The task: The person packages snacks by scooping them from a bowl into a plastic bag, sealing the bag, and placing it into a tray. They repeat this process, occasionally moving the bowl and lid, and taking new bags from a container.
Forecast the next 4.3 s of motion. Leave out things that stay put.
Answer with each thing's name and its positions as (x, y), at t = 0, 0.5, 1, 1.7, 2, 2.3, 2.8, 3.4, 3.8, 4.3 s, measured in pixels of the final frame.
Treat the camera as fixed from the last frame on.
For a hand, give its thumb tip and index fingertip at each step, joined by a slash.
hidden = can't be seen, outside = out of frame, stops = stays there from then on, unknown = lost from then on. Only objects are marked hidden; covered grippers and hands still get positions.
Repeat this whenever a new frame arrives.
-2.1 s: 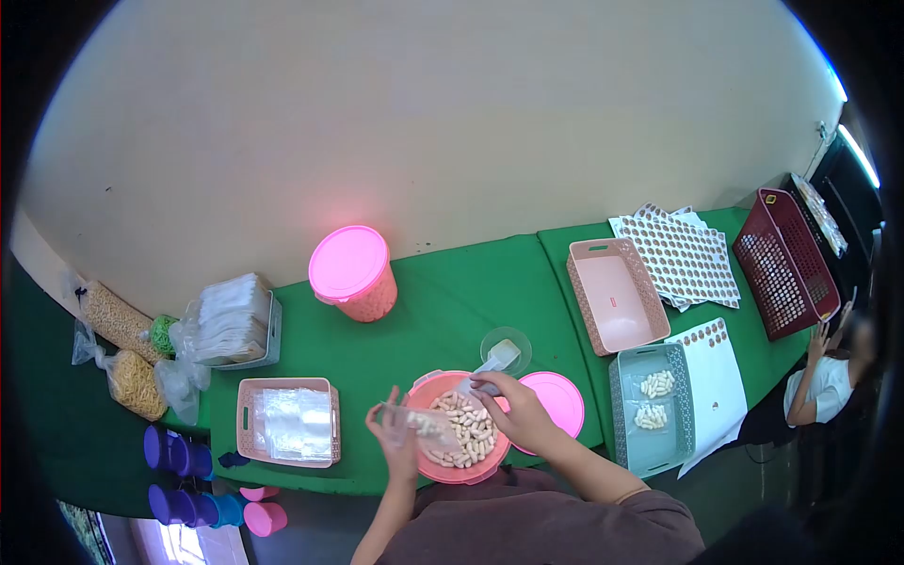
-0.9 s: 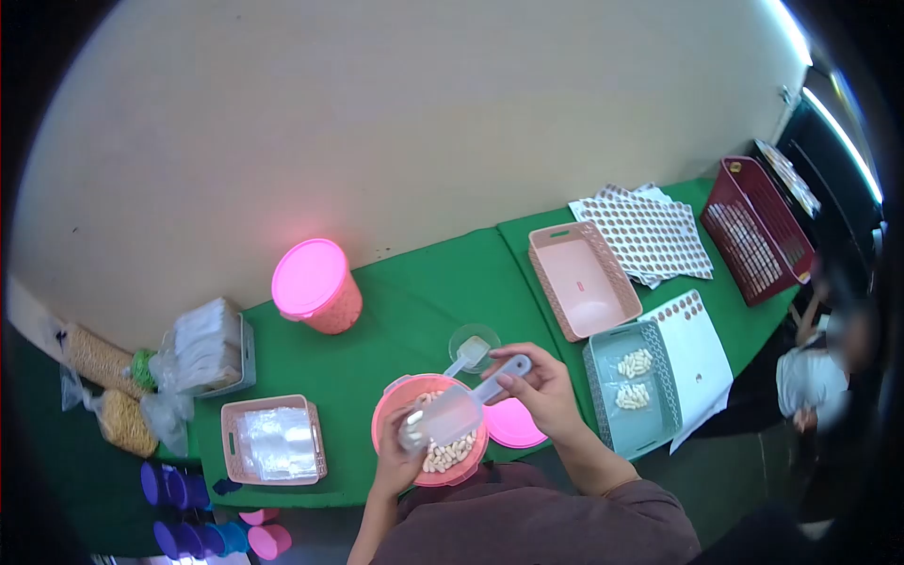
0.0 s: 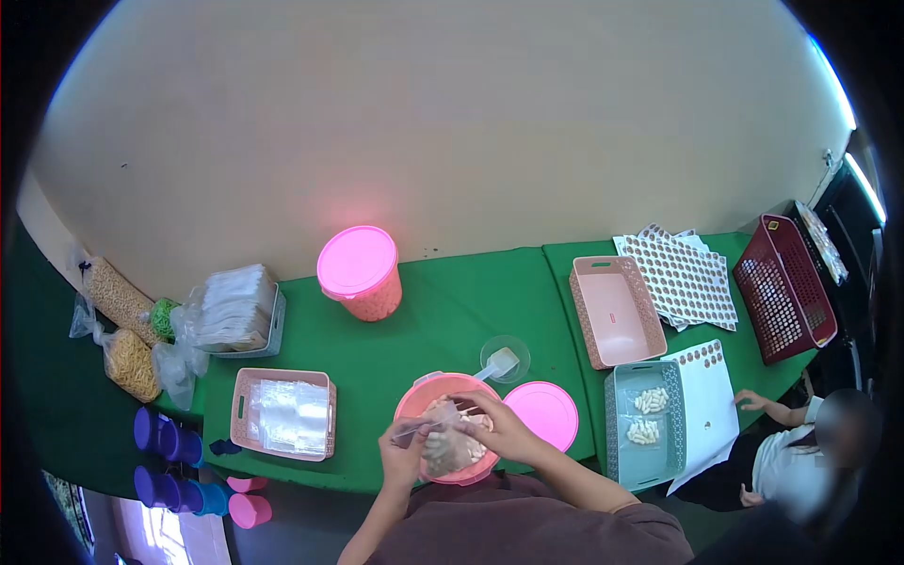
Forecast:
clear zip bag: (445, 442) (456, 451) (639, 405) hidden hidden hidden hidden hidden hidden hidden
clear zip bag: hidden hidden hidden hidden (344, 405) (428, 439) (333, 465) (244, 507) (235, 517) (235, 528)
left hand: (429, 427)/(425, 414) (433, 432)/(446, 423) (313, 429)/(288, 418) (261, 428)/(259, 426) (327, 418)/(328, 410) (427, 471)/(419, 442) (336, 474)/(322, 471) (276, 529)/(247, 504) (248, 521)/(234, 509) (212, 523)/(206, 506)
right hand: (458, 429)/(453, 406) (480, 430)/(469, 426) (631, 407)/(649, 397) (578, 390)/(591, 367) (505, 410)/(507, 382) (450, 442)/(443, 431) (373, 473)/(373, 463) (265, 521)/(265, 512) (252, 529)/(250, 497) (265, 547)/(257, 521)

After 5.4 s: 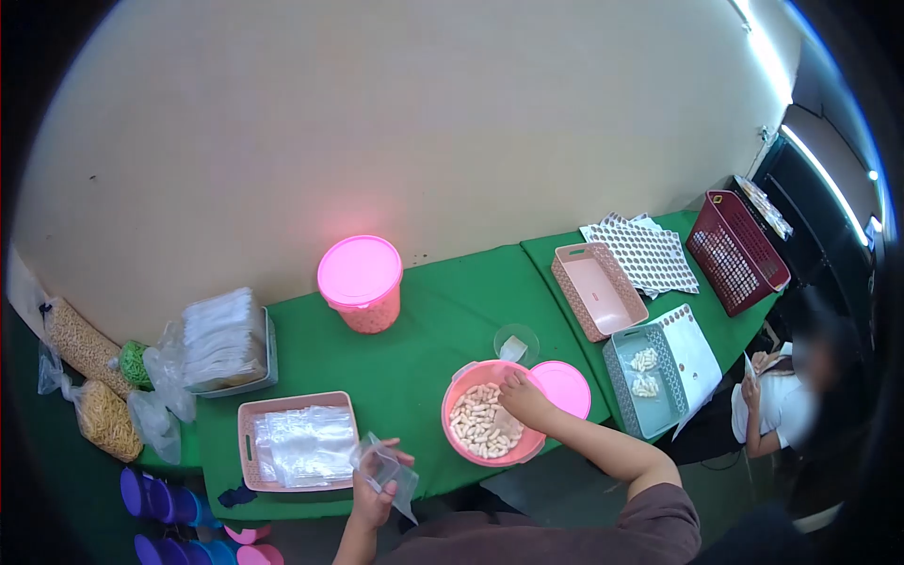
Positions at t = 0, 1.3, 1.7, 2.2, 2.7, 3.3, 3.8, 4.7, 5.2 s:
clear plastic scoop: (506, 417) hidden hidden hidden hidden (443, 416) (430, 413) (420, 425) (421, 444)
clear zip bag: (387, 476) (442, 364) (412, 390) (406, 390) (411, 388) (418, 398) (418, 416) (396, 386) (395, 388)
left hand: (397, 485)/(393, 444) (447, 382)/(433, 345) (421, 412)/(413, 370) (413, 408)/(396, 371) (416, 408)/(396, 369) (420, 418)/(407, 375) (422, 437)/(419, 392) (405, 400)/(383, 364) (407, 403)/(385, 366)
right hand: (511, 400)/(503, 393) (447, 400)/(441, 396) (421, 435)/(417, 430) (409, 432)/(406, 424) (415, 436)/(418, 431) (463, 409)/(471, 410) (450, 404)/(457, 390) (426, 419)/(422, 415) (417, 420)/(418, 421)

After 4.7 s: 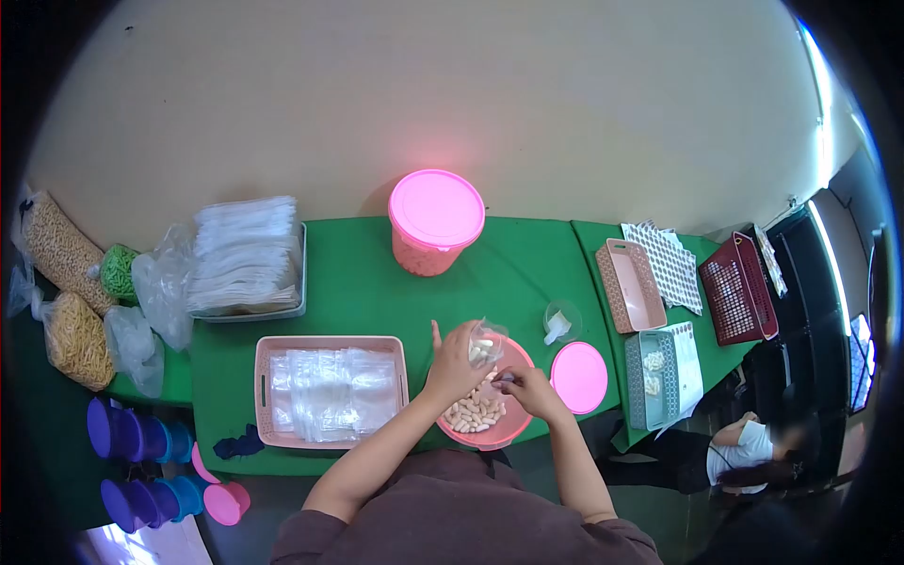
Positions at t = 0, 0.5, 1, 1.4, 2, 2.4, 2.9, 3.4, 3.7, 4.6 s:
clear plastic scoop: (493, 388) (481, 408) (516, 402) (552, 370) (503, 409) hidden hidden hidden hidden hidden
clear zip bag: (486, 346) (486, 349) (489, 354) (500, 372) (481, 366) (493, 401) (520, 409) (520, 441) (527, 415) (494, 423)
left hand: (492, 362)/(477, 321) (495, 366)/(479, 323) (496, 374)/(489, 332) (500, 396)/(508, 351) (489, 373)/(486, 344) (505, 390)/(510, 378) (528, 432)/(524, 397) (534, 449)/(536, 452) (528, 426)/(528, 404) (507, 402)/(511, 393)
right hand: (503, 384)/(496, 378) (484, 381)/(479, 381) (556, 362)/(546, 364) (594, 357)/(591, 357) (522, 387)/(523, 384) (522, 392)/(520, 388) (544, 387)/(543, 384) (535, 405)/(533, 399) (557, 398)/(552, 395) (520, 405)/(515, 397)

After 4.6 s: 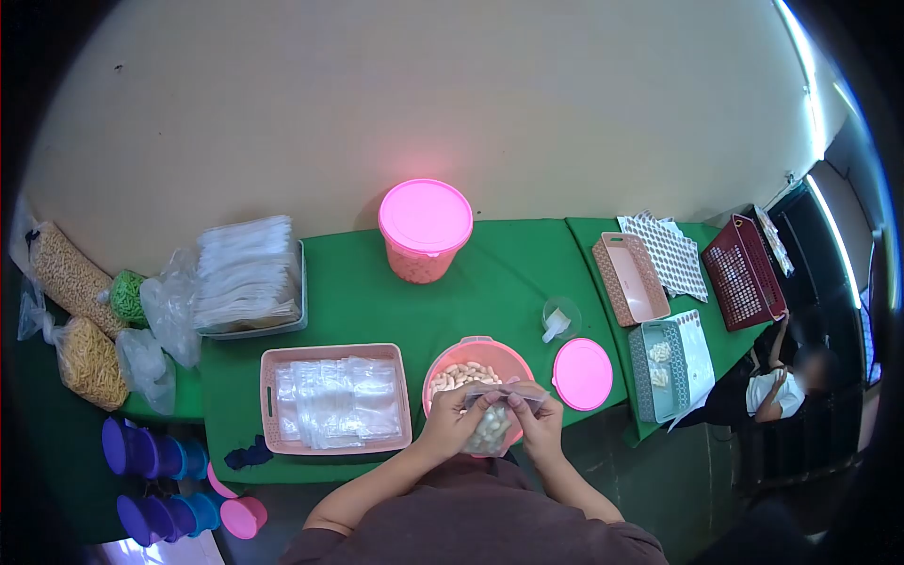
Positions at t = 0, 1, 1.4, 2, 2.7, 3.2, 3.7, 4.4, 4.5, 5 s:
clear zip bag: (489, 421) (664, 380) (661, 382) (661, 382) (661, 382) (661, 382) (661, 382) hidden hidden hidden
clear zip bag: hidden hidden hidden (438, 420) (502, 387) (486, 392) (472, 373) (418, 384) (430, 393) (420, 407)
left hand: (494, 397)/(499, 388) (368, 402)/(347, 376) (350, 388)/(348, 386) (438, 412)/(428, 397) (494, 439)/(491, 414) (434, 406)/(423, 382) (479, 437)/(494, 386) (405, 377)/(398, 357) (421, 382)/(414, 357) (377, 377)/(376, 367)
right hand: (508, 399)/(503, 392) (648, 387)/(652, 392) (602, 358)/(608, 347) (471, 412)/(469, 397) (483, 416)/(486, 414) (450, 423)/(456, 417) (476, 409)/(472, 390) (467, 425)/(490, 370) (449, 443)/(467, 378) (430, 453)/(440, 403)

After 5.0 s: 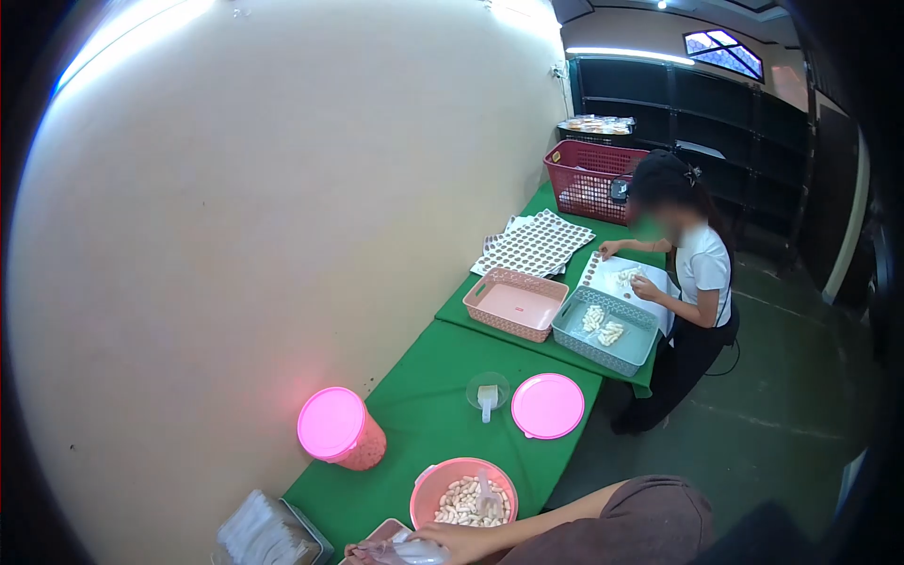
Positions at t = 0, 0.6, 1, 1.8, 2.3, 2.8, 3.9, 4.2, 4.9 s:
clear plastic scoop: (487, 499) (487, 499) (487, 499) hidden hidden (462, 526) (464, 480) (462, 477) (467, 491)
clear zip bag: (405, 549) (393, 554) (384, 556) outside outside (386, 558) (461, 503) (464, 502) (406, 519)
left hand: (365, 551)/(366, 544) outside/(344, 555) outside/(333, 558) outside (351, 563)/(328, 564) (393, 550)/(362, 542) (481, 505)/(447, 484) (483, 505)/(449, 485) (419, 509)/(379, 503)
right hand: outside/(410, 540) (411, 542)/(408, 553) (417, 555)/outside (481, 497)/(481, 494) (472, 522)/(468, 518) (465, 517)/(463, 513) (479, 464)/(471, 456) (477, 463)/(468, 454) (474, 483)/(462, 476)

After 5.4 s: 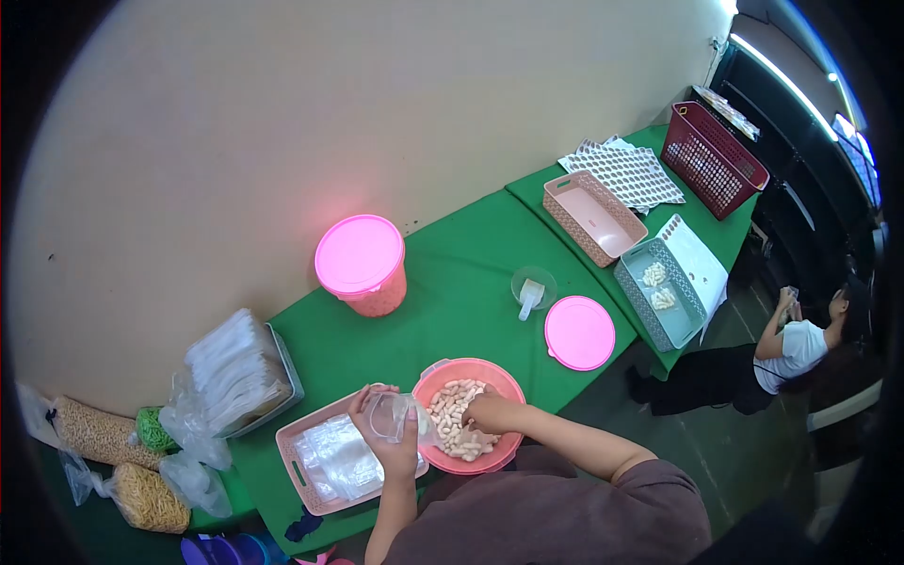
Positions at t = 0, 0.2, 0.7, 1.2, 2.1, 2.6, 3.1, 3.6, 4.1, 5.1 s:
clear plastic scoop: (470, 438) (473, 441) (490, 402) (487, 389) hidden hidden (481, 413) (481, 413) (481, 413) hidden
pink snack bowl: (468, 415) (468, 415) (468, 415) (468, 415) (468, 415) (468, 415) (468, 415) (457, 409) (518, 378) (521, 368)
clear zip bag: (398, 418) (400, 415) (428, 406) (464, 411) (456, 419) (466, 423) (547, 371) (676, 310) stops
left hand: (412, 412)/(364, 388) (416, 408)/(370, 383) (445, 407)/(406, 378) (481, 419)/(450, 385) (433, 405)/(427, 399) (445, 422)/(445, 415) (429, 448)/(408, 422) (430, 447)/(409, 428) (500, 417)/(480, 405) (517, 369)/(496, 348)
right hand: (472, 430)/(466, 426) (475, 431)/(465, 428) (513, 386)/(496, 367) (512, 384)/(499, 359) (450, 406)/(443, 392) (472, 421)/(466, 416) (594, 349)/(581, 349) (658, 342)/(661, 331) (638, 360)/(633, 352) (524, 378)/(513, 371)

